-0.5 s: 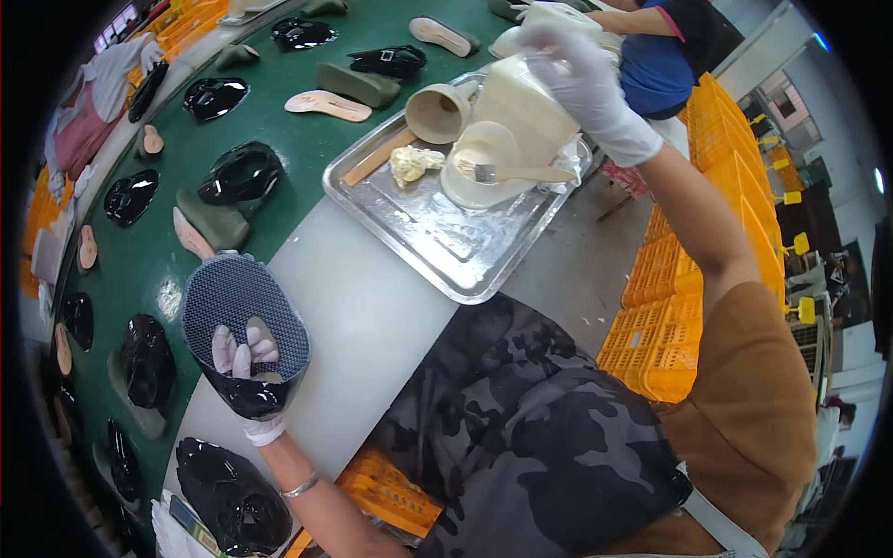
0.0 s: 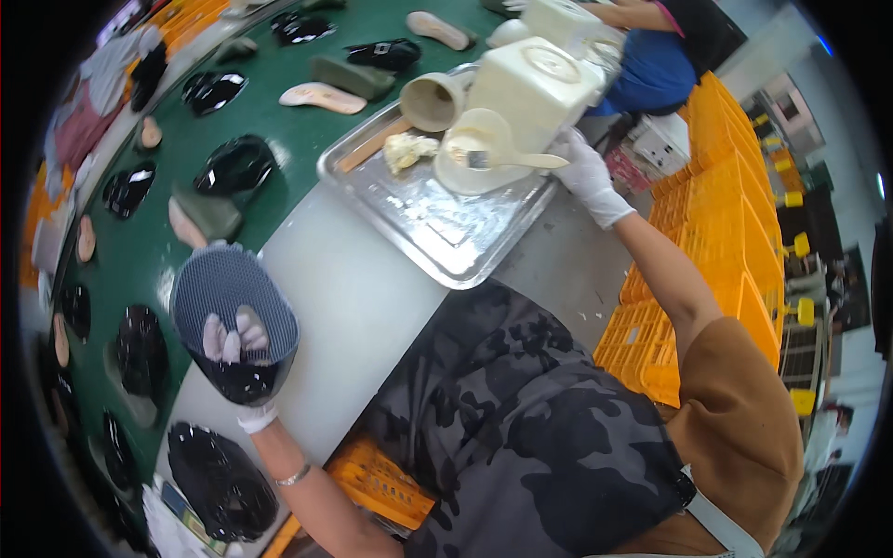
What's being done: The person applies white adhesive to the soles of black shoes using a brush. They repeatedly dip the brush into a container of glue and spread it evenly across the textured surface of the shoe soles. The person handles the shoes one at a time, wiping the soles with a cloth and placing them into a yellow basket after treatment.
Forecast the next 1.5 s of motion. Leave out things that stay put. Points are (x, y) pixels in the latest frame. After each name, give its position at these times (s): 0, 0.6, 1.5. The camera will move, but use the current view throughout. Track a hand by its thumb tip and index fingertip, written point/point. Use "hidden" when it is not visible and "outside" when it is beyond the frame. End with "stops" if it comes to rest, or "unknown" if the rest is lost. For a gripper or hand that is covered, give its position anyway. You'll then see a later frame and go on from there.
glossy black shoe upper with gray mesh lining: (234, 324) (221, 341) (225, 343)
left hand: (231, 338)/(212, 314) (214, 360)/(200, 337) (218, 351)/(208, 334)
right hand: (549, 158)/(560, 138) (313, 222)/(289, 212) (304, 215)/(297, 210)

